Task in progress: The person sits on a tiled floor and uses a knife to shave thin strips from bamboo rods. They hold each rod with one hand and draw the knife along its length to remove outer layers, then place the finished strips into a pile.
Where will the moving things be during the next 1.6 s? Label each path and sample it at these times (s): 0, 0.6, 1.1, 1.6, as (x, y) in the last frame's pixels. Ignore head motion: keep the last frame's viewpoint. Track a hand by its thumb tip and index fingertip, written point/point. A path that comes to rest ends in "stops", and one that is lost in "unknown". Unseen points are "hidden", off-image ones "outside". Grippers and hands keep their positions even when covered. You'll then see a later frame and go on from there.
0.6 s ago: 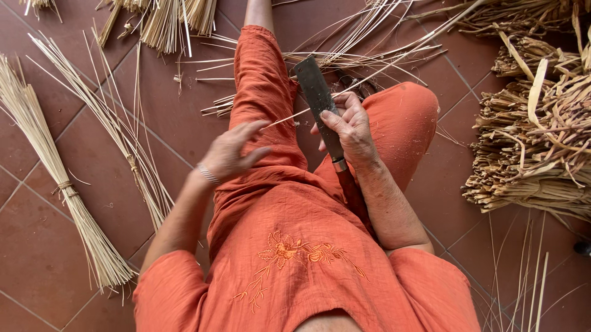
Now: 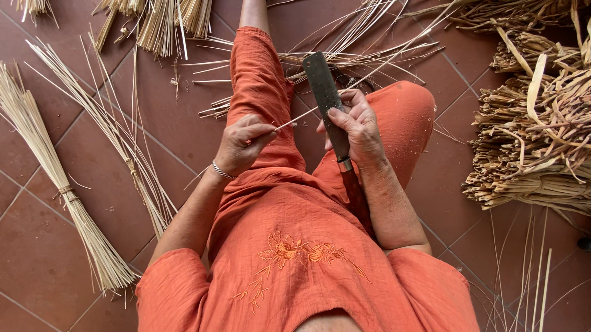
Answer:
cleaver knife with wooden handle: (340, 146) (346, 143) (325, 153) (336, 150)
thin bamboo strip: (337, 95) (343, 93) (341, 84) (322, 107)
left hand: (275, 136)/(274, 130) (218, 152)/(217, 145) (275, 142)/(279, 132) (268, 142)/(271, 135)
right hand: (332, 109)/(337, 96) (340, 105)/(346, 93) (313, 118)/(316, 106) (329, 114)/(333, 101)

